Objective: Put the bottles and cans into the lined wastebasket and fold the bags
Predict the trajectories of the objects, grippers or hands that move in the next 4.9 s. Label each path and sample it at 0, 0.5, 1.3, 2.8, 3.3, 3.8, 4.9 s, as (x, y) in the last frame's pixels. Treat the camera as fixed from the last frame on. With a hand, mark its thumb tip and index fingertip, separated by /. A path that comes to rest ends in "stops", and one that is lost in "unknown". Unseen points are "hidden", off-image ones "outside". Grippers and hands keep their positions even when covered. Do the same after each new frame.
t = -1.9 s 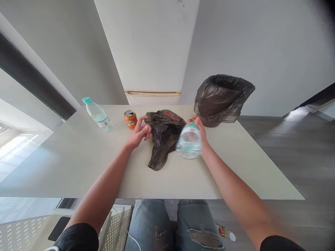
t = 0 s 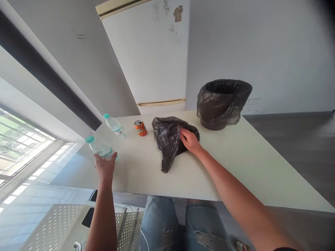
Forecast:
black plastic bag: (172, 138) (175, 134) (179, 140) (179, 143) (176, 139) (179, 144) (191, 148)
orange soda can: hidden hidden hidden hidden (189, 133) hidden (179, 131)
left hand: (117, 152)/(101, 152) (150, 134)/(149, 130) (169, 135)/(168, 122) (171, 136)/(174, 133) (162, 125)/(164, 127) (171, 133)/(172, 127) (176, 135)/(180, 133)
right hand: (179, 135)/(178, 137) (183, 131)/(179, 124) (179, 130)/(180, 125) unknown

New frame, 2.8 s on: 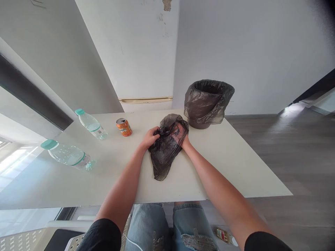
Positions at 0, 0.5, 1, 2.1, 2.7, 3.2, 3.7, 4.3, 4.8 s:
black plastic bag: (167, 143) (163, 139) (166, 144) (179, 148) (179, 150) (181, 151) (182, 148) (179, 148) (175, 148)
orange soda can: hidden (177, 132) hidden (167, 130) (165, 130) (166, 129) (137, 146) (119, 152) (118, 155)
left hand: (158, 136)/(161, 133) (149, 125)/(151, 127) (158, 133)/(159, 126) (164, 135)/(168, 132) (158, 130)/(167, 133) (165, 136)/(168, 132) (149, 150)/(151, 139) (167, 135)/(169, 138) (162, 130)/(163, 132)

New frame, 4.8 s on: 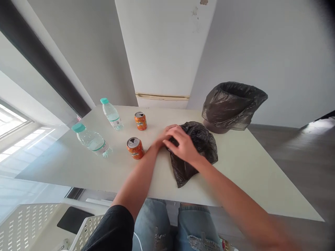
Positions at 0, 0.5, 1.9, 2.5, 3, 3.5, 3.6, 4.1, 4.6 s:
black plastic bag: (195, 149) (185, 145) (184, 142) (180, 152) (182, 153) (190, 145) (186, 142) (180, 153) (203, 163)
left hand: (180, 129)/(180, 131) (171, 120)/(171, 122) (166, 120)/(165, 121) (175, 122)/(173, 122) (174, 121)/(178, 122) (191, 135)/(191, 131) (197, 157)/(199, 146) (169, 179)/(181, 173) (170, 174)/(180, 166)
right hand: (165, 141)/(164, 137) (195, 134)/(199, 123) (211, 130)/(209, 132) (203, 127)/(201, 125) (203, 129)/(202, 128) (206, 130)/(209, 129) (207, 132)/(206, 126) (207, 136)/(203, 137) (242, 157)/(240, 152)

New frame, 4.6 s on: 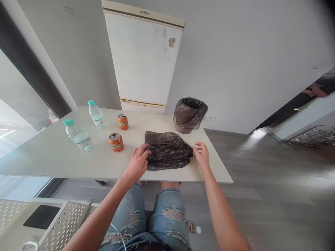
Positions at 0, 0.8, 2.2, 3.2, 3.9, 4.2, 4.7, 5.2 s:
black plastic bag: (167, 151) (168, 151) (167, 152) (162, 152) (154, 151) (155, 150) (156, 154) (156, 154)
left hand: (144, 159)/(152, 154) (166, 144)/(163, 137) (151, 146)/(153, 142) (150, 146)/(152, 143) (152, 147)/(156, 143) (148, 148)/(154, 144) (145, 148)/(156, 144) (146, 151)/(153, 154)
right hand: (194, 147)/(194, 145) (176, 145)/(176, 139) (195, 149)/(198, 150) (181, 148)/(179, 147) (155, 159)/(154, 149) (155, 169)/(156, 156) (155, 139)/(154, 134) (155, 141)/(153, 135)

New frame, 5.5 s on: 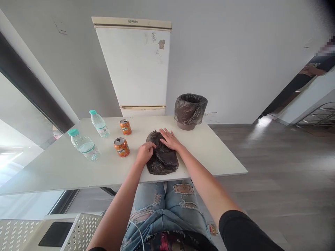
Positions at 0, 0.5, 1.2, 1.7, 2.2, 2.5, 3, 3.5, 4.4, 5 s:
black plastic bag: (162, 154) (162, 153) (162, 164) (164, 155) (166, 149) (171, 150) (168, 147) (168, 149) (167, 154) (169, 157)
left hand: (150, 148)/(156, 149) (155, 162)/(161, 164) (145, 187)/(158, 179) (147, 168)/(154, 161) (155, 142)/(153, 138) (162, 145)/(166, 140) (167, 150)/(168, 142) (168, 150)/(169, 142) (152, 141)/(154, 139) (158, 159)/(160, 153)
right hand: (161, 139)/(159, 130) (169, 133)/(166, 128) (181, 179)/(170, 167) (179, 162)/(174, 164) (175, 149)/(174, 140) (180, 148)/(177, 142) (171, 149)/(169, 142) (171, 151)/(172, 143) (181, 144)/(181, 153) (176, 153)/(176, 150)

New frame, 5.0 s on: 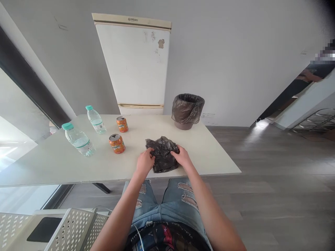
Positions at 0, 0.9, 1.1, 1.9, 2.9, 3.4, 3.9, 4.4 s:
black plastic bag: (163, 153) (162, 152) (163, 151) (212, 144) (199, 149) (194, 156) (190, 158) (193, 154)
left hand: (152, 156)/(154, 150) (152, 153)/(151, 152) (148, 146)/(147, 147) (151, 153)/(151, 153) (152, 155)/(153, 154) (153, 155)/(155, 155) (188, 155)/(188, 153) (173, 152)/(174, 147)
right hand: (171, 150)/(171, 147) (171, 152)/(171, 152) (172, 144)/(175, 145) (216, 149)/(213, 144) (188, 160)/(187, 153) (188, 176)/(185, 162) (193, 156)/(193, 149) (190, 156)/(187, 148)

